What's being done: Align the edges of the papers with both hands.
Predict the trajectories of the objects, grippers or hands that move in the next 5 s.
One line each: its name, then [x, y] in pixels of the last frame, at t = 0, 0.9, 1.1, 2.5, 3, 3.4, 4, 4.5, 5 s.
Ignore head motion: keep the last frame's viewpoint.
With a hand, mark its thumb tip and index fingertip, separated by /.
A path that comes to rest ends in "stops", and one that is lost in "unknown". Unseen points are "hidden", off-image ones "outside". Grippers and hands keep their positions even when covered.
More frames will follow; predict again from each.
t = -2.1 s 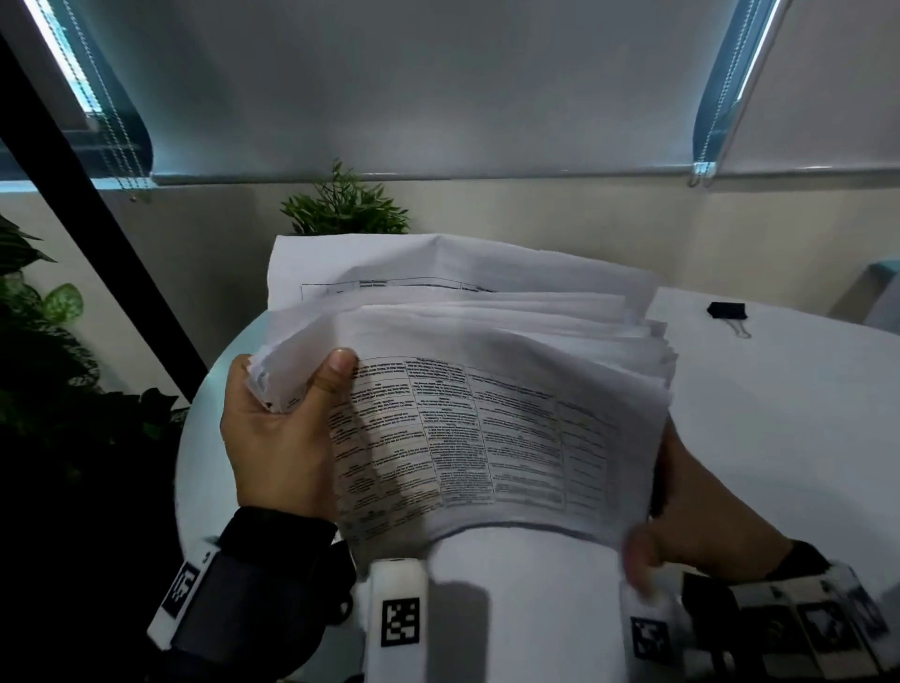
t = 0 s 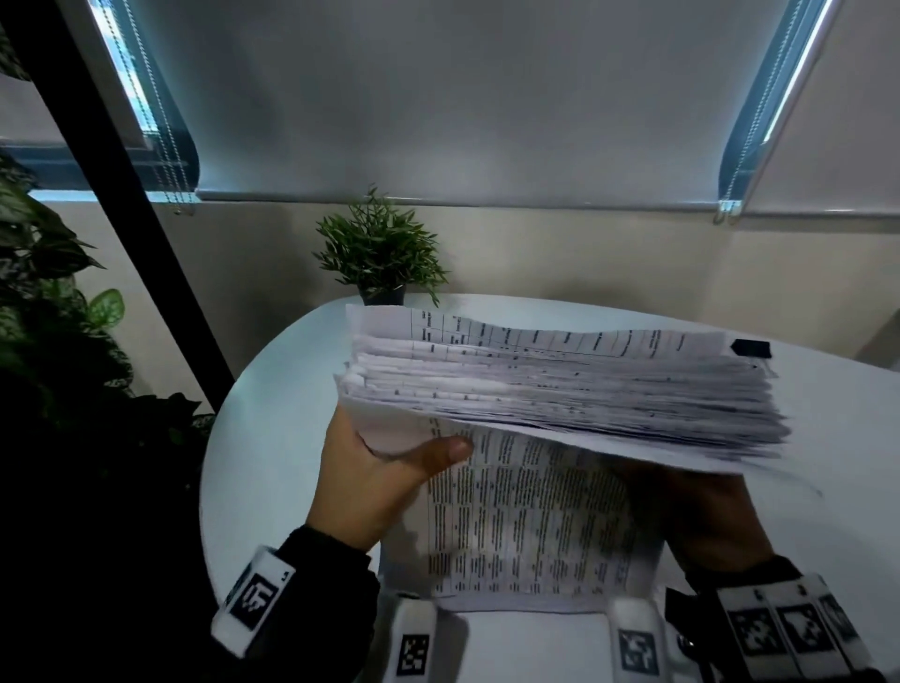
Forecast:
stack of printed papers: [541, 458] [536, 427] [530, 427] [523, 426] [527, 450] [520, 442] [534, 431] [528, 438] [522, 435]
left hand: [476, 455]/[426, 374] [456, 427]/[387, 337] [479, 435]/[441, 371] [451, 376]/[377, 310] [463, 406]/[389, 301] [470, 416]/[400, 324] [468, 412]/[394, 324] [468, 433]/[421, 361] [463, 435]/[436, 389]
right hand: [605, 439]/[604, 433] [611, 431]/[715, 334] [589, 425]/[615, 345] [628, 352]/[683, 299] [608, 394]/[669, 306] [579, 400]/[659, 314] [614, 382]/[731, 275] [600, 431]/[628, 371] [594, 447]/[595, 376]

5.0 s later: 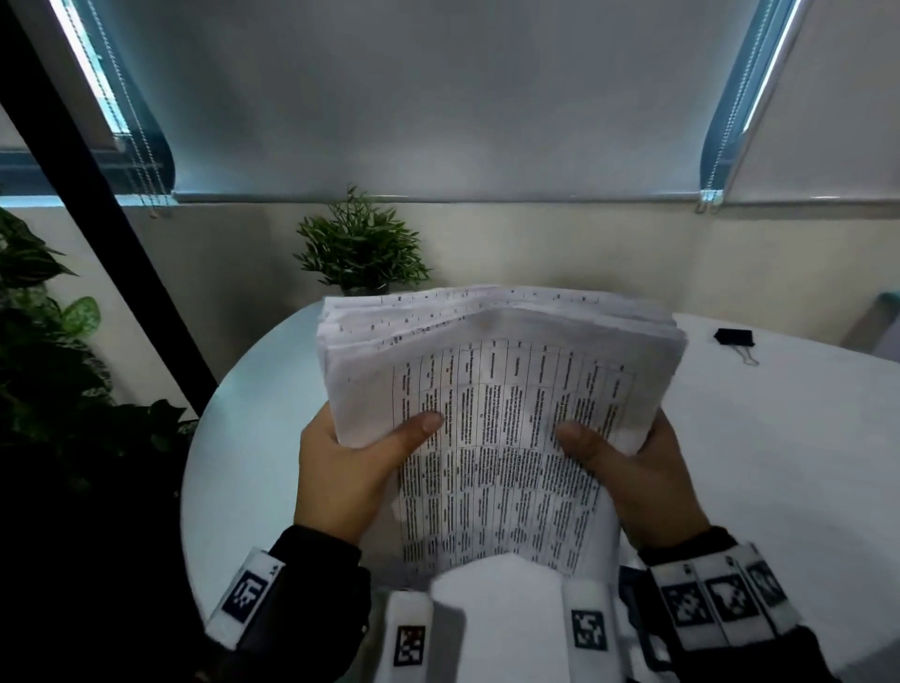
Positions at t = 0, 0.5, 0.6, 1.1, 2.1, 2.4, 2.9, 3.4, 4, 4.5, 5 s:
stack of printed papers: [499, 434] [503, 432] [497, 448] [503, 438] [473, 361] [444, 271] [534, 303] [510, 428] [484, 374] hidden hidden
left hand: [440, 436]/[413, 390] [435, 406]/[392, 346] [428, 405]/[382, 336] [445, 421]/[414, 361] [407, 384]/[390, 351] [348, 320]/[347, 306] [424, 381]/[410, 336] [415, 412]/[407, 350] [369, 366]/[382, 343] unknown
right hand: [569, 445]/[573, 372] [593, 419]/[601, 342] [622, 428]/[607, 348] [613, 401]/[602, 340] [563, 435]/[565, 379] [562, 431]/[572, 348] [643, 382]/[630, 331] [604, 444]/[606, 390] [631, 416]/[646, 395] unknown

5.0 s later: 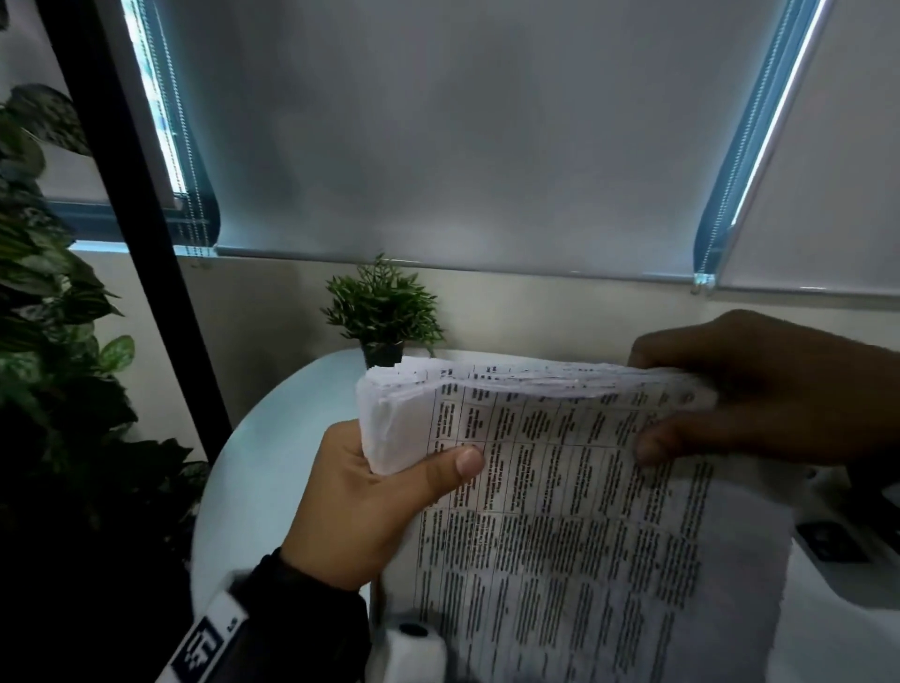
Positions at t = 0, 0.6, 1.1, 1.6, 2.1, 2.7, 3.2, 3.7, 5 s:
stack of printed papers: hidden [534, 526] [534, 518] [506, 530] [508, 536] [522, 530] [540, 540] [530, 504] [516, 525]

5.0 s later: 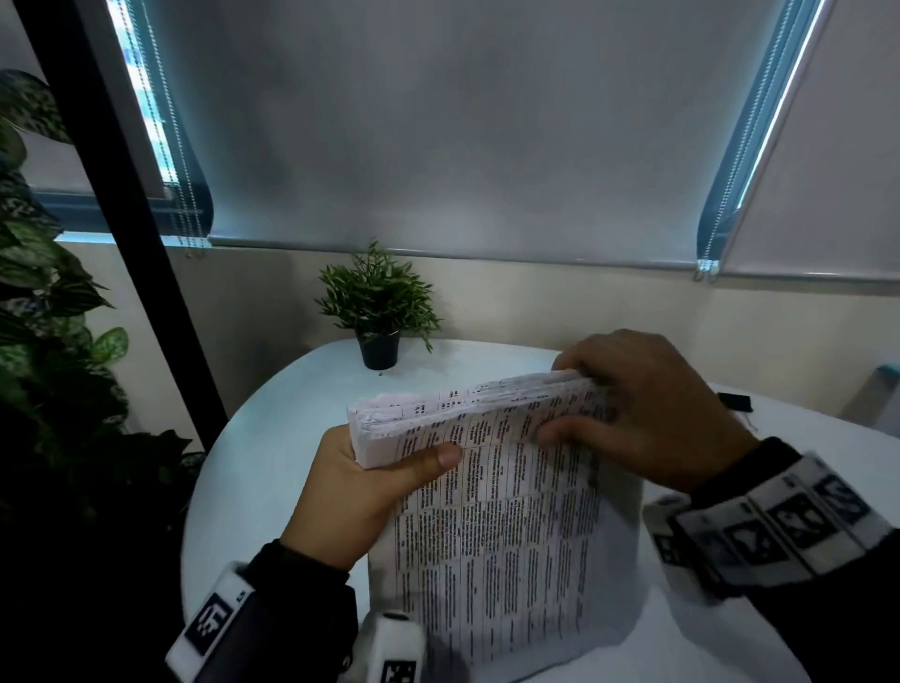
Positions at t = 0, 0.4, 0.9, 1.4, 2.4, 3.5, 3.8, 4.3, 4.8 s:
stack of printed papers: [499, 521] [508, 522] [521, 516] [535, 591] [556, 464] [576, 480] [572, 491] [568, 487] [535, 471]
left hand: [454, 461]/[459, 424] [460, 466]/[445, 411] [447, 437]/[443, 416] [461, 500]/[447, 484] [509, 402]/[456, 357] [558, 414]/[497, 347] [528, 437]/[492, 336] [522, 444]/[488, 402] [490, 454]/[451, 396]
right hand: [527, 436]/[539, 389] [596, 426]/[621, 389] [588, 376]/[607, 348] [564, 465]/[575, 459] [614, 370]/[654, 317] [640, 401]/[665, 369] [617, 412]/[639, 392] [647, 415]/[676, 396] [605, 437]/[639, 353]

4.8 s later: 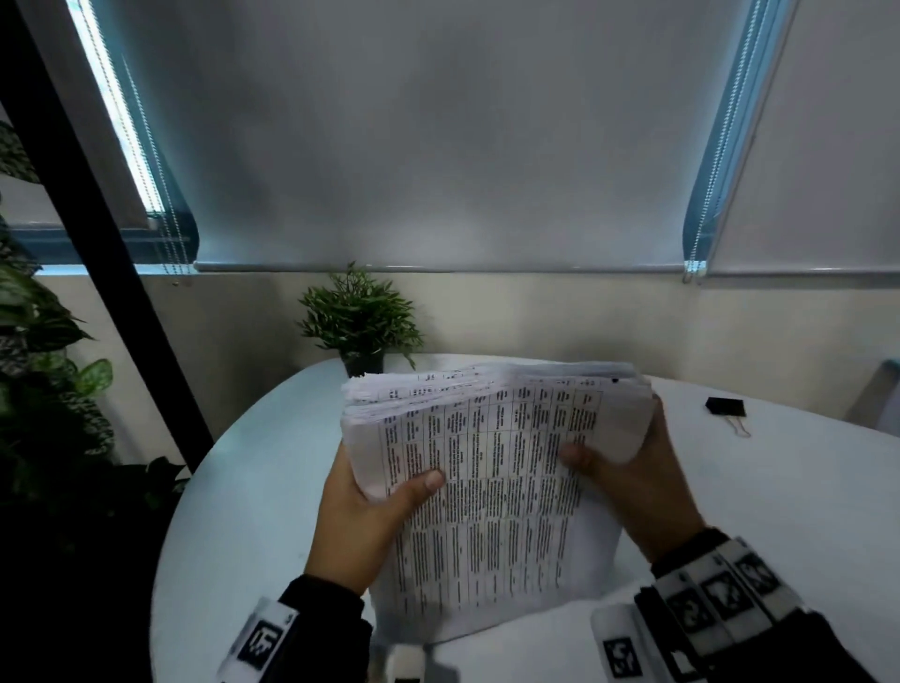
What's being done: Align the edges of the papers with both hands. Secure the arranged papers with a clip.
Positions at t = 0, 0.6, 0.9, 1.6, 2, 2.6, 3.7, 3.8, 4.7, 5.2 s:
stack of printed papers: [492, 496] [498, 501] [484, 514] [509, 520] [518, 507] [508, 495] hidden hidden hidden [436, 658]
black binder clip: [726, 408] [726, 408] [726, 408] [726, 408] [726, 408] [726, 408] [726, 408] [726, 408] [632, 465] [551, 513]
left hand: [443, 481]/[412, 419] [449, 485]/[427, 441] [446, 493]/[440, 447] [460, 485]/[448, 444] [469, 480]/[454, 437] [461, 465]/[442, 432] unknown
right hand: [558, 459]/[600, 367] [586, 456]/[581, 387] [443, 407]/[484, 280] [474, 423]/[498, 358] [594, 465]/[608, 305] [555, 472]/[578, 418] [714, 433]/[713, 414] unknown

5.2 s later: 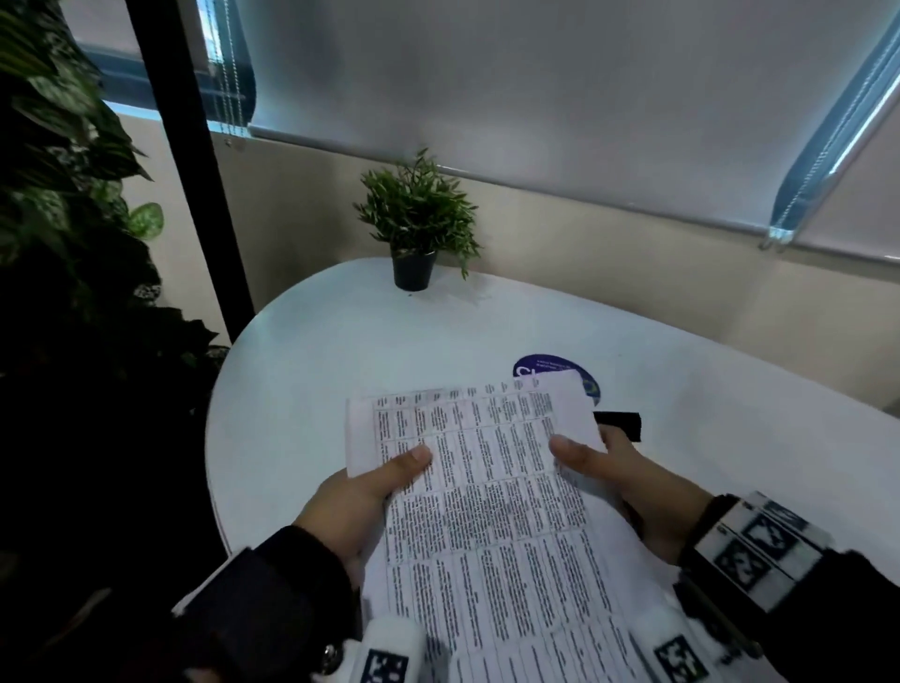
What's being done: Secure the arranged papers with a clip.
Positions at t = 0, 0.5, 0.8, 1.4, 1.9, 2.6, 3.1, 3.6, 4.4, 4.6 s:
stack of printed papers: [485, 528] [517, 535] [511, 564] [504, 584] [477, 583] [472, 586] [470, 589] stops
black binder clip: [619, 425] [615, 413] [612, 405] [607, 389] [462, 427] [456, 425] [456, 423] [455, 416] [469, 398] [412, 425]
left hand: [441, 432]/[422, 443] [452, 461]/[452, 447] [436, 424]/[431, 427] [433, 446]/[406, 462] [444, 454]/[426, 452] [449, 458]/[430, 456] [449, 452]/[427, 456] [452, 454]/[426, 461] [445, 451]/[426, 458] [433, 454]/[412, 471]
right hand: [548, 436]/[555, 429] [580, 494]/[567, 450] [581, 527]/[562, 475] [604, 436]/[576, 426] [447, 505]/[452, 440] [446, 467]/[448, 473] [448, 464]/[449, 479] [445, 461]/[449, 474] [442, 451]/[453, 461] [430, 485]/[441, 491]

